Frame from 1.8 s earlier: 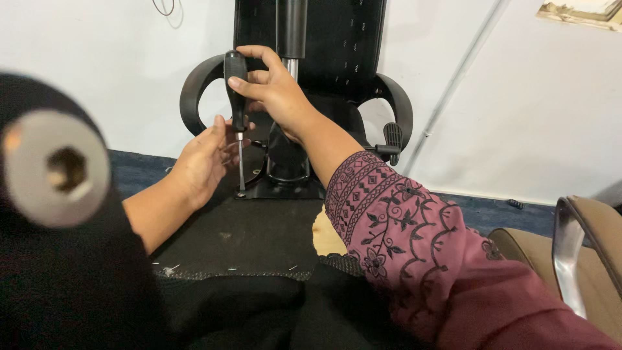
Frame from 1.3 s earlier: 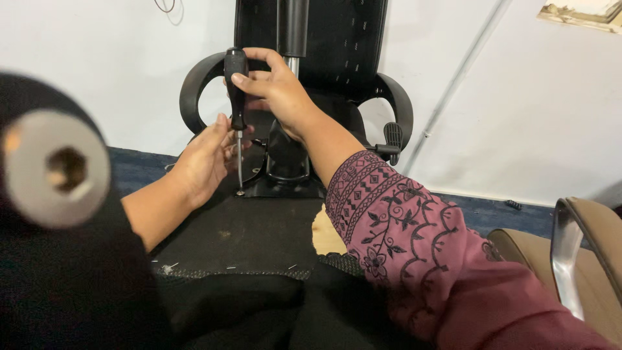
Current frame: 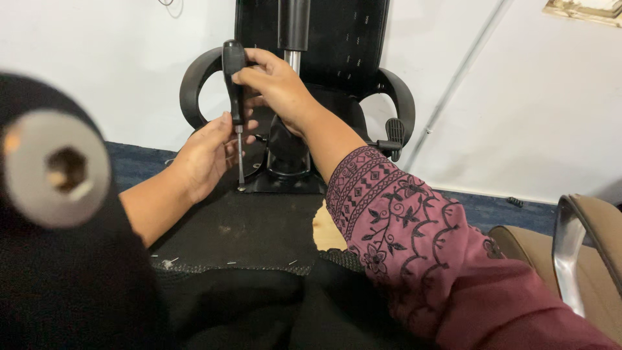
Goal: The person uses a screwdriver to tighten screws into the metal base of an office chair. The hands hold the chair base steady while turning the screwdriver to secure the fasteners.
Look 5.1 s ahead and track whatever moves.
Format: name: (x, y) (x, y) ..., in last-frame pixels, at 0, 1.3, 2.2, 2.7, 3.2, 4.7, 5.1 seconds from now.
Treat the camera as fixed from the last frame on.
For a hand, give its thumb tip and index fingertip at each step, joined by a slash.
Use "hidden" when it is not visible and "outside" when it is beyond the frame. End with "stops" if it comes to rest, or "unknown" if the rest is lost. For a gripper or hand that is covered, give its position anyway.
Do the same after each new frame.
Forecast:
right hand: (235, 75)/(227, 61) (225, 75)/(236, 47) (225, 79)/(238, 51) (225, 77)/(239, 50) (229, 75)/(232, 50) (227, 76)/(227, 56) (227, 76)/(231, 54)

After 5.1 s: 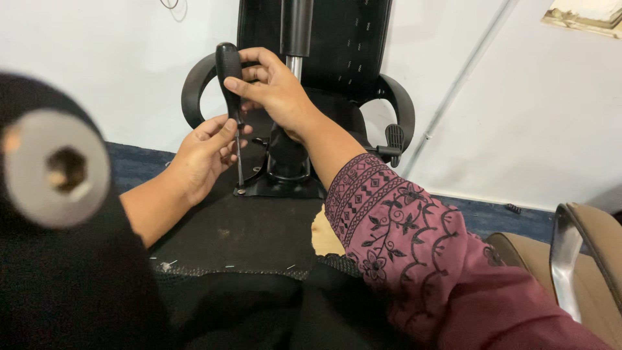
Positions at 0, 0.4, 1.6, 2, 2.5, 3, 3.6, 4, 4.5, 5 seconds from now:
left hand: (231, 121)/(242, 121) (230, 120)/(244, 122) (246, 198)/(248, 189) (244, 197)/(244, 190) (244, 194)/(246, 187) (246, 189)/(249, 181) (225, 124)/(250, 128) (231, 128)/(245, 128) (223, 123)/(241, 122) (224, 123)/(245, 121)
right hand: (229, 82)/(233, 60) (228, 84)/(238, 60) (227, 91)/(233, 70) (229, 88)/(236, 70) (228, 88)/(234, 69) (241, 79)/(238, 65) (232, 84)/(232, 65) (225, 82)/(227, 71) (229, 84)/(227, 71) (227, 89)/(227, 72)

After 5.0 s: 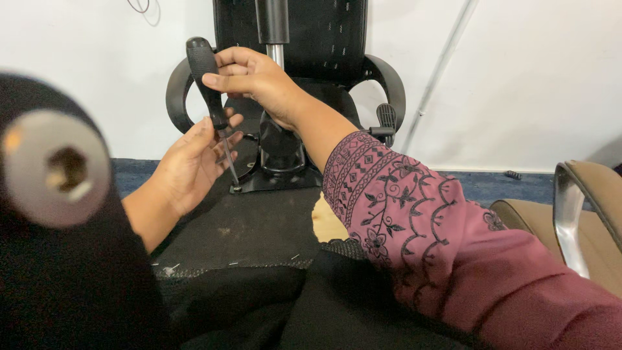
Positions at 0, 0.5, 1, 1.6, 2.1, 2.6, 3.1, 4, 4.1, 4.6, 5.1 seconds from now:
left hand: (208, 118)/(230, 113) (216, 117)/(228, 117) (209, 116)/(222, 119) (234, 192)/(242, 178) (241, 188)/(241, 181) (244, 189)/(248, 180) (238, 186)/(243, 177) (181, 199)/(183, 189) (172, 195)/(177, 187) (162, 188)/(169, 184) (165, 189)/(167, 185)
right hand: (207, 82)/(206, 65) (208, 75)/(206, 65) (202, 89)/(202, 75) (218, 72)/(220, 70) (217, 75)/(219, 72) (217, 75)/(222, 73) (216, 70)/(217, 68) (219, 75)/(219, 72) stops

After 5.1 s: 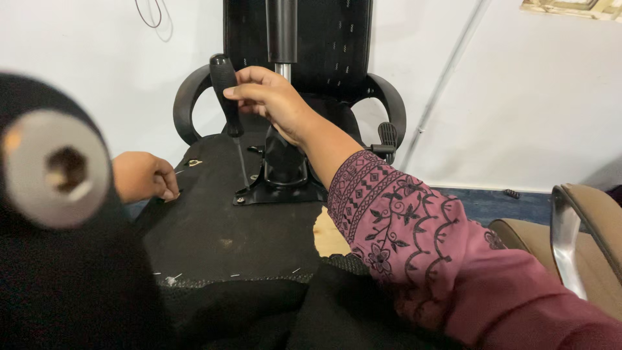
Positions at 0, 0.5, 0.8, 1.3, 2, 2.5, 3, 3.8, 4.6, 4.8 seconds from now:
black-handled screwdriver: (230, 113) (233, 112) (234, 113) (241, 110) (216, 120) (215, 125) stops
left hand: (169, 199)/(171, 195) (171, 197)/(174, 190) (172, 199)/(176, 191) (173, 201)/(177, 194) (195, 192)/(193, 192) (188, 198)/(186, 188) (187, 199)/(186, 193) (189, 198)/(185, 196) (181, 195)/(185, 189) (175, 191)/(183, 186)
right hand: (228, 91)/(228, 86) (230, 92)/(231, 87) (231, 90)/(232, 87) (233, 89)/(227, 84) (212, 102)/(218, 97) (211, 112)/(221, 101) (221, 79)/(222, 92) (221, 89)/(233, 85) stops

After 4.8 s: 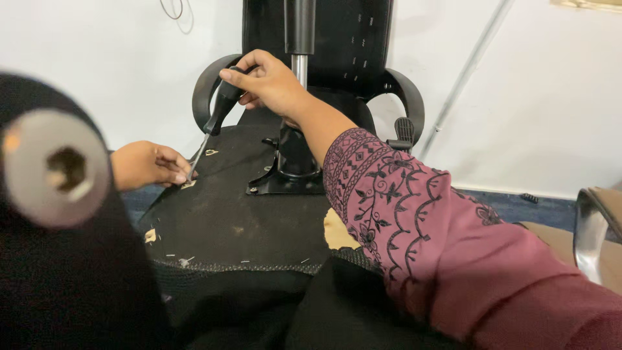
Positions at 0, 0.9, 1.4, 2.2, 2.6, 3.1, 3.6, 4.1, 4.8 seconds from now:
right hand: (225, 74)/(236, 74) (239, 81)/(232, 65) (232, 75)/(231, 69) (231, 76)/(231, 70) (234, 77)/(228, 68) (231, 75)/(230, 68) (233, 73)/(229, 69) (230, 76)/(230, 73) (229, 79)/(228, 69)

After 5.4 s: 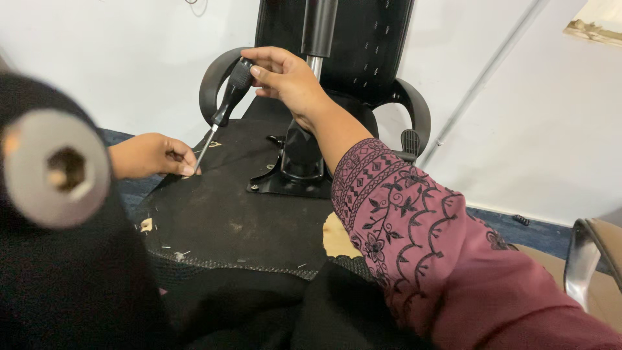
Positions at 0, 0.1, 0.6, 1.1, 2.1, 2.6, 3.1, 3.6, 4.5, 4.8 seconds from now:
right hand: (253, 70)/(243, 56) (252, 69)/(242, 56) (252, 68)/(241, 56) (249, 67)/(237, 53) (253, 66)/(240, 59) (251, 65)/(244, 61) (243, 74)/(245, 62) (239, 68)/(250, 67) (246, 62)/(245, 62) (248, 63)/(245, 62)

